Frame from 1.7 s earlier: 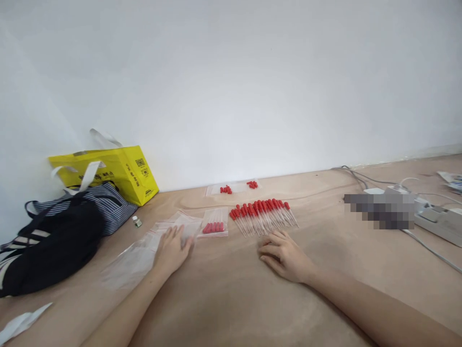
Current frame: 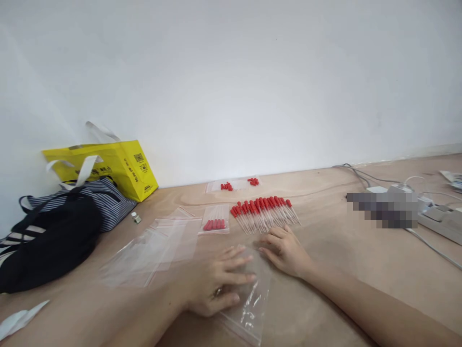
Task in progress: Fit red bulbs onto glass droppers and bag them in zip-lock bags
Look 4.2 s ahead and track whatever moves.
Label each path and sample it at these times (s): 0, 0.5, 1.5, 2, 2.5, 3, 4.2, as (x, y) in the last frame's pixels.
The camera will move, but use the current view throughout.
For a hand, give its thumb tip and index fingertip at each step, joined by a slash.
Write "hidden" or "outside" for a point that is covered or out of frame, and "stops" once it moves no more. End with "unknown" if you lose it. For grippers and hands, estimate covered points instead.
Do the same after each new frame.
clear zip-lock bag: (244, 297) (231, 277) (228, 263) (228, 262) (232, 260) stops
left hand: (238, 297)/(255, 280) (235, 306)/(249, 272) unknown
right hand: (264, 248)/(260, 245) (263, 251)/(262, 252) (259, 267)/(253, 262) (266, 313)/(242, 277) (254, 251)/(253, 252) (260, 214)/(265, 211) (263, 230)/(266, 220)

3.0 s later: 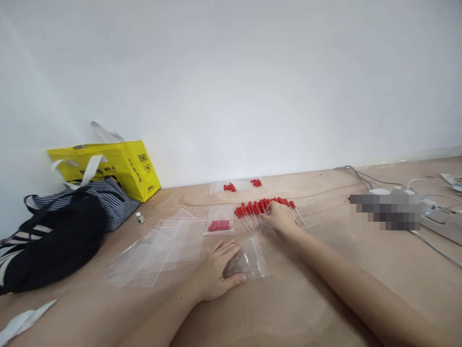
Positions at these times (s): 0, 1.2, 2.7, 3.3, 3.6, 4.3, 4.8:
glass dropper with red bulb: hidden (266, 240) (247, 266) stops
glass dropper with red bulb: hidden hidden hidden (284, 233) (279, 238) (246, 261) (242, 258)
right hand: (265, 214)/(269, 212) (269, 231)/(270, 221) (252, 203)/(255, 207) (292, 210)/(293, 215) (289, 220)/(290, 226) (262, 252)/(262, 260) (257, 212)/(259, 210)

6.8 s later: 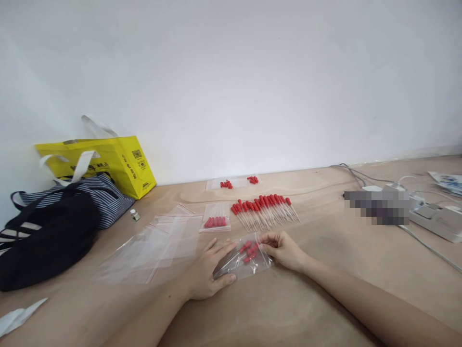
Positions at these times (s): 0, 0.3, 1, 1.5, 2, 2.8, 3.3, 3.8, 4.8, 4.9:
glass dropper with red bulb: hidden hidden hidden (252, 204) (277, 232) (245, 259) (241, 262) stops
right hand: (256, 247)/(257, 248) (254, 251)/(263, 257) (238, 199)/(241, 200) (255, 184)/(254, 190) (293, 213)/(292, 221) (258, 254)/(264, 247) (254, 257)/(261, 251) (248, 206)/(249, 206) (286, 218)/(288, 224) (284, 222)/(285, 228)

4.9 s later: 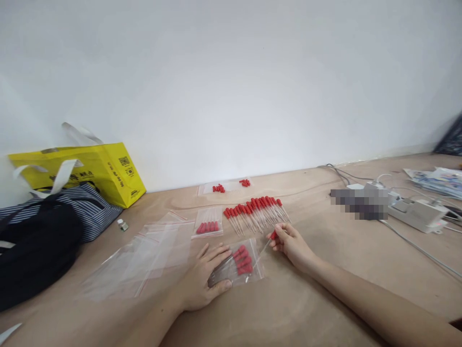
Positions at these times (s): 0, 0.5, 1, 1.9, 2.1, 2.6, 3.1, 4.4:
clear zip-lock bag: (235, 266) (236, 262) (235, 262) (234, 264) (234, 265) (236, 267) (230, 258) (226, 259)
glass dropper with red bulb: (265, 247) (261, 250) (246, 264) (237, 274) (236, 275) hidden hidden hidden
left hand: (229, 284)/(233, 252) (230, 282)/(233, 251) (230, 280)/(232, 249) (230, 283)/(233, 251) (230, 283)/(234, 251) (225, 277)/(234, 258) (233, 292)/(234, 280) (234, 270)/(239, 270)
right hand: (275, 223)/(276, 230) (271, 230)/(275, 238) (259, 254)/(262, 254) (253, 273)/(252, 277) (250, 273)/(253, 276) (265, 257)/(254, 250) (257, 259)/(253, 258) (247, 267)/(250, 271)

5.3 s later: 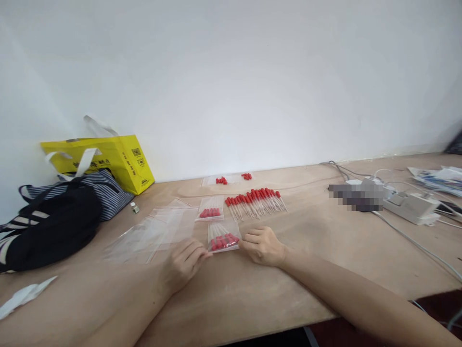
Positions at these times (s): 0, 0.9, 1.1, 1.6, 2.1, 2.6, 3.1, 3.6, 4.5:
clear zip-lock bag: (223, 236) (203, 213) (211, 205) stops
clear zip-lock bag: hidden hidden hidden (177, 225) (168, 213) (227, 243) stops
left hand: (207, 251)/(207, 255) (199, 218)/(199, 213) (208, 205)/(206, 203) (189, 231)/(182, 230) (176, 223)/(181, 218) (226, 250)/(227, 233) unknown
right hand: (245, 245)/(244, 249) (244, 249)/(252, 251) (245, 247)/(254, 250) (245, 247)/(253, 251) (247, 243)/(252, 248) (252, 229)/(250, 231) (246, 241)/(246, 239) (246, 238)/(245, 234) (244, 243)/(245, 242)

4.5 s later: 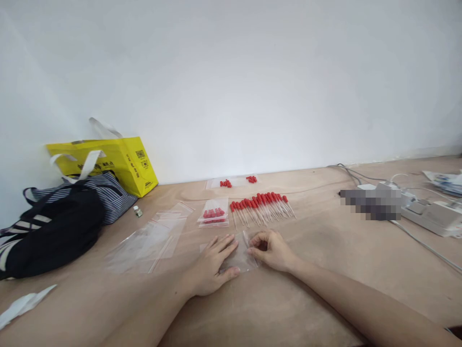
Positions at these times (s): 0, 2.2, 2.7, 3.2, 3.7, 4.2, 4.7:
glass dropper with red bulb: hidden hidden (248, 208) (263, 231) (244, 251) (239, 256) (234, 260)
right hand: (250, 251)/(252, 250) (235, 220)/(234, 213) (244, 211)/(245, 199) (263, 224)/(268, 217) (249, 247)/(257, 240) (253, 240)/(253, 244) (238, 210)/(240, 209)

